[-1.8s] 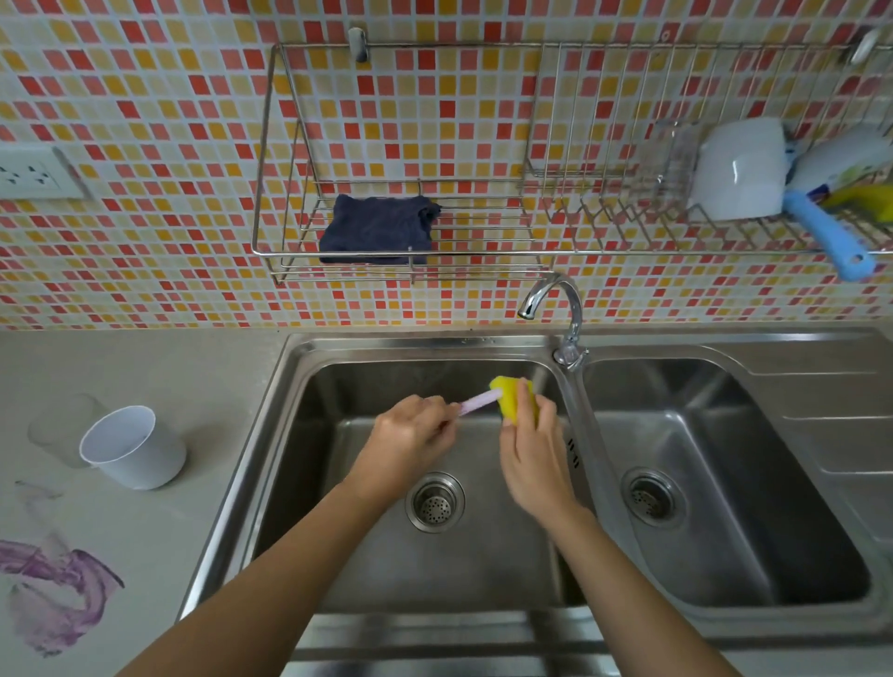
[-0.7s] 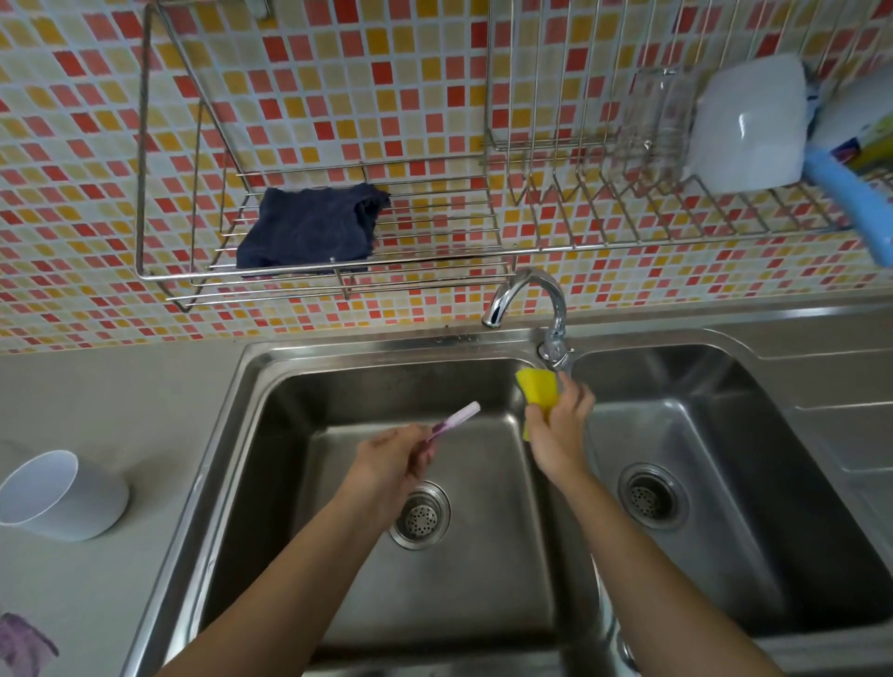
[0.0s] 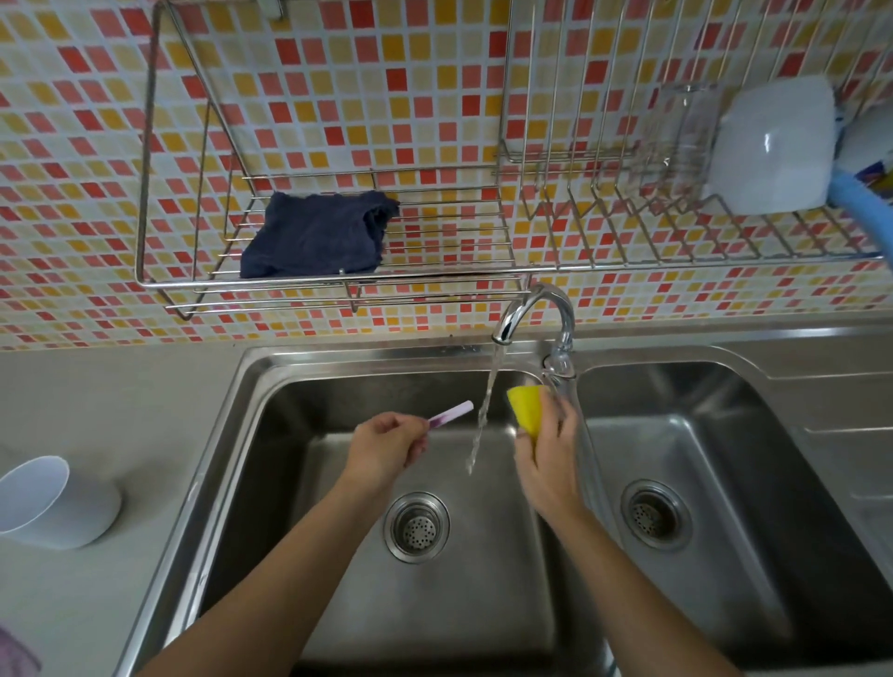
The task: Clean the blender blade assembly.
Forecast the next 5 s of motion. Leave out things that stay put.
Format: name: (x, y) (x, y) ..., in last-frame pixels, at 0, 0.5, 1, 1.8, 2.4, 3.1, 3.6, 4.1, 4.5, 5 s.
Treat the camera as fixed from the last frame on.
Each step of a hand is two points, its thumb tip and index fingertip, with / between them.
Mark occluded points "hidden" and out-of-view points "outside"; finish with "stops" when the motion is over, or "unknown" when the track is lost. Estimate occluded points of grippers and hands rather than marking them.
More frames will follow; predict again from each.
small white blender blade stick: (451, 415) (497, 399) (500, 400) hidden hidden (483, 397) (491, 402) (498, 400) (494, 388) (475, 383)
yellow sponge: (526, 408) (525, 396) (522, 397) (522, 420) (520, 384) (504, 384) (504, 391) (516, 391) (518, 398) (541, 384)
left hand: (424, 427)/(428, 431) (487, 403)/(492, 406) (491, 399)/(496, 405) (493, 372)/(496, 382) (493, 382)/(495, 388) (481, 388)/(490, 394) (497, 400)/(494, 395) (499, 401)/(501, 396) (495, 401)/(493, 393) (485, 407)/(475, 379)
right hand: (519, 427)/(543, 381) (512, 414)/(535, 371) (518, 412)/(542, 373) (517, 433)/(540, 392) (518, 397)/(541, 356) (504, 398)/(520, 357) (506, 400)/(521, 358) (508, 402)/(518, 362) (512, 408)/(523, 368) (537, 385)/(529, 350)

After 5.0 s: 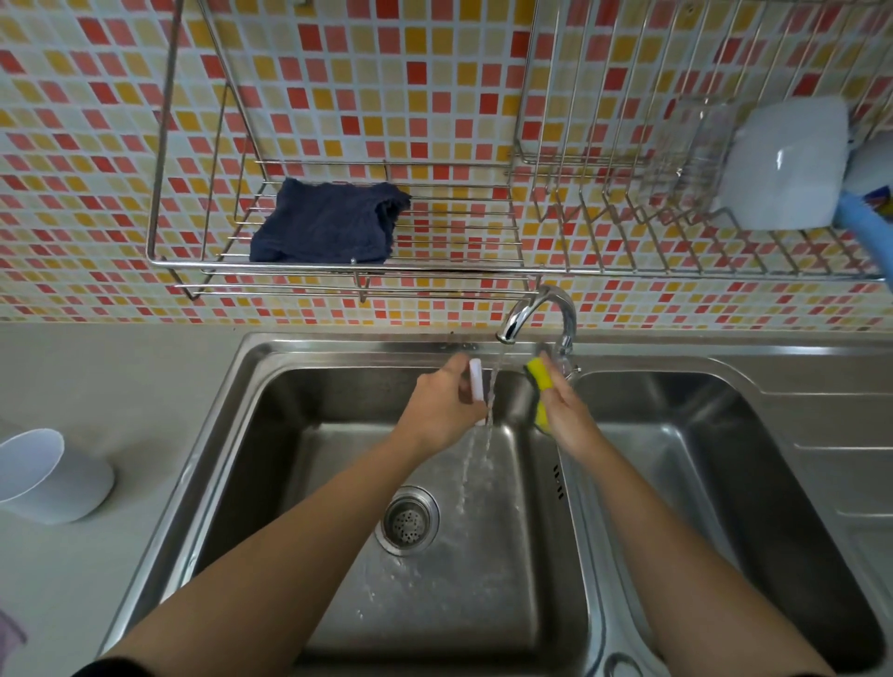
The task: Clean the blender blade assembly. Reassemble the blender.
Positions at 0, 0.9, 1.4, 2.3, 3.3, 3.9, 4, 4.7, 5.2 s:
small white blender blade stick: (476, 381) (412, 396) (360, 372) (312, 403) (7, 452) (30, 468) (20, 469) hidden hidden
yellow sponge: (540, 385) (507, 301) (463, 187) (434, 231) stops
white blender body: (50, 476) (50, 476) (50, 476) (50, 476) (60, 475) (63, 479) (57, 478) (89, 456) (25, 449)
clear blender cup: hidden hidden hidden outside outside outside outside (27, 443) (73, 473)
left hand: (484, 405)/(476, 377) (423, 416)/(406, 396) (382, 389)/(367, 360) (315, 402)/(314, 404) outside/(16, 428) (17, 463)/(43, 449) (9, 466)/(40, 441) (6, 480)/(13, 402) (59, 496)/(72, 427)
right hand: (535, 387)/(530, 351) (460, 381)/(460, 416) (458, 194)/(481, 122) (373, 323)/(366, 314) outside/(81, 439) outside/(75, 440) outside/(74, 441) (68, 508)/(123, 430) (50, 482)/(55, 378)

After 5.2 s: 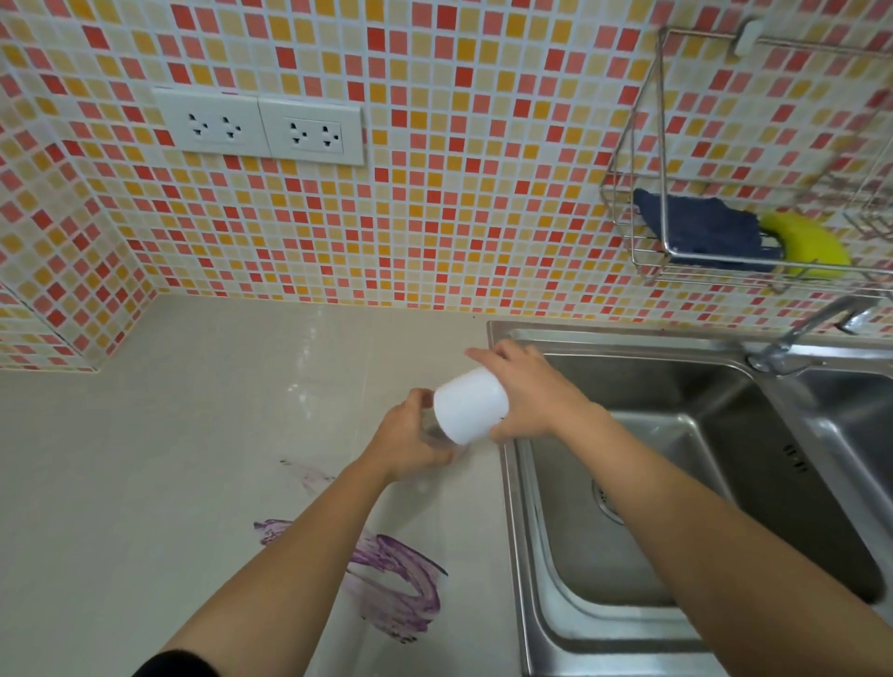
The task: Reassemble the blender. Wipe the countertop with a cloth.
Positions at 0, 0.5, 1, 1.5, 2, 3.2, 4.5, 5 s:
white blender body: (470, 405) (454, 394) (447, 403) (443, 401) (444, 408) (445, 420) stops
clear blender cup: (437, 433) (444, 444) (437, 446) (430, 444) (434, 452) hidden hidden hidden
dark blue cloth: (706, 230) (706, 230) (706, 230) (706, 230) (706, 230) (706, 230) (748, 142) (306, 390)
left hand: (458, 450)/(433, 393) (458, 448)/(433, 399) (456, 450)/(432, 398) (455, 452)/(432, 400) (452, 457)/(428, 388) (566, 230)/(571, 202) (736, 81)/(718, 55) (317, 324)/(309, 291)
right hand: (490, 434)/(468, 347) (457, 423)/(464, 340) (455, 435)/(443, 354) (421, 425)/(451, 357) (433, 420)/(445, 367) (660, 238)/(643, 198) (793, 262)/(788, 212) (475, 460)/(479, 416)

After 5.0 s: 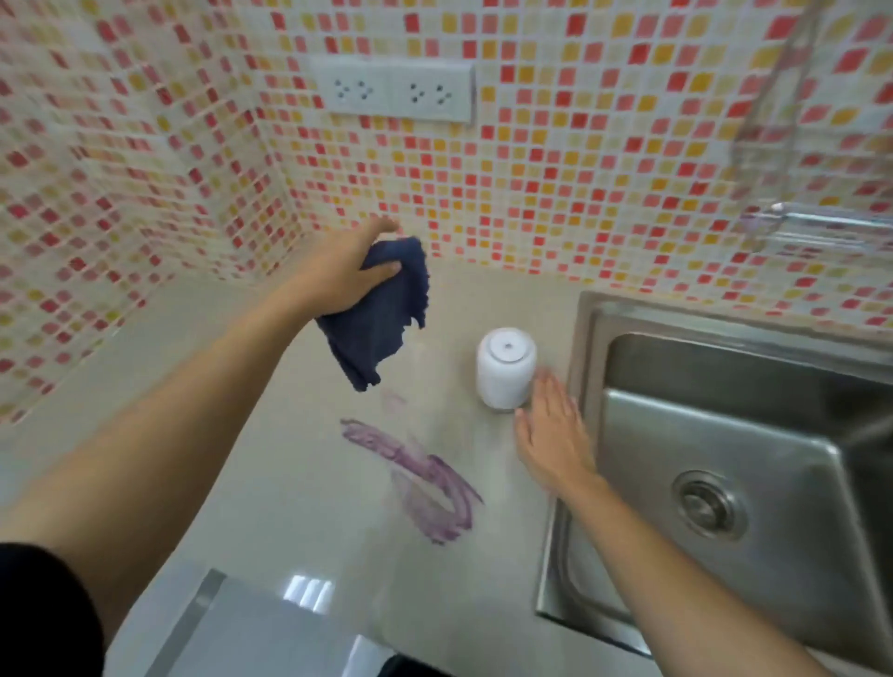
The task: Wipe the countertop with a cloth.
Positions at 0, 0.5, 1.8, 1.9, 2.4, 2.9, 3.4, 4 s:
white blender body: (505, 367) (505, 367) (505, 367) (505, 367) (505, 367) (505, 367) (570, 333) (618, 298)
dark blue cloth: (377, 307) (354, 390) (302, 421) (316, 384) (292, 369) (345, 387) (392, 384) (451, 351)
left hand: (395, 255)/(394, 228) (359, 429)/(361, 375) (324, 419)/(326, 392) (352, 375)/(351, 353) (311, 366)/(313, 349) (357, 382)/(365, 367) (406, 393)/(421, 378) (468, 363)/(483, 354)
right hand: (523, 409)/(540, 373) (519, 434)/(548, 405) (520, 431)/(548, 402) (519, 432)/(548, 403) (520, 432)/(547, 403) (482, 413)/(534, 368) (530, 366)/(584, 325) (577, 335)/(634, 289)

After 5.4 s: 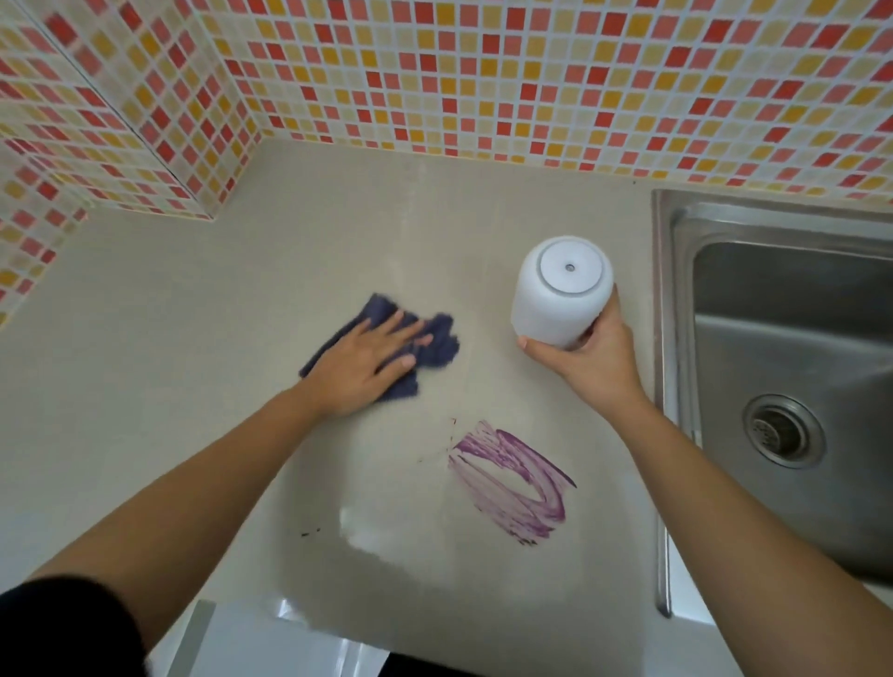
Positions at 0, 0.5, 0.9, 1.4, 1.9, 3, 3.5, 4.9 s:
white blender body: (562, 290) (522, 301) (504, 295) (572, 299) (620, 287) (567, 279) stops
dark blue cloth: (386, 346) (269, 337) (262, 506) (340, 470) (458, 463) (414, 383) (427, 416) (535, 634)
left hand: (411, 358)/(420, 331) (279, 344)/(284, 311) (303, 466)/(281, 443) (370, 461)/(354, 425) (505, 462)/(513, 419) (450, 389)/(456, 346) (466, 435)/(487, 396) outside/(561, 628)
right hand: (522, 346)/(577, 279) (485, 356)/(533, 287) (470, 356)/(515, 286) (531, 356)/(585, 284) (574, 339)/(639, 268) (565, 367)/(629, 297) (645, 448)/(657, 405) (678, 648)/(694, 577)

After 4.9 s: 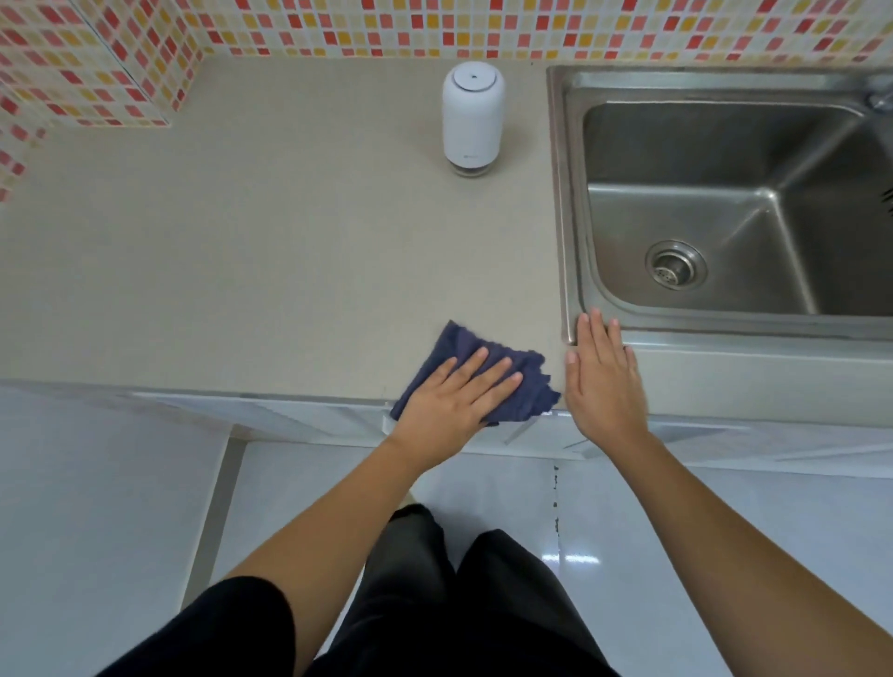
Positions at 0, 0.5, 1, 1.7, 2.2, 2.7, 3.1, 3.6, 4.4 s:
dark blue cloth: (477, 377) (186, 348) (284, 279) (432, 234) (573, 200) (762, 109) outside outside outside
left hand: (480, 405)/(496, 370) (204, 351)/(211, 324) (297, 293)/(307, 270) (457, 228)/(456, 205) (589, 177)/(580, 187) (746, 48)/(756, 84) outside outside outside
right hand: (574, 353)/(587, 317) (358, 337)/(379, 294) (370, 333)/(388, 292) (554, 284)/(577, 257) (706, 218)/(696, 205) (780, 81)/(790, 56) outside outside outside

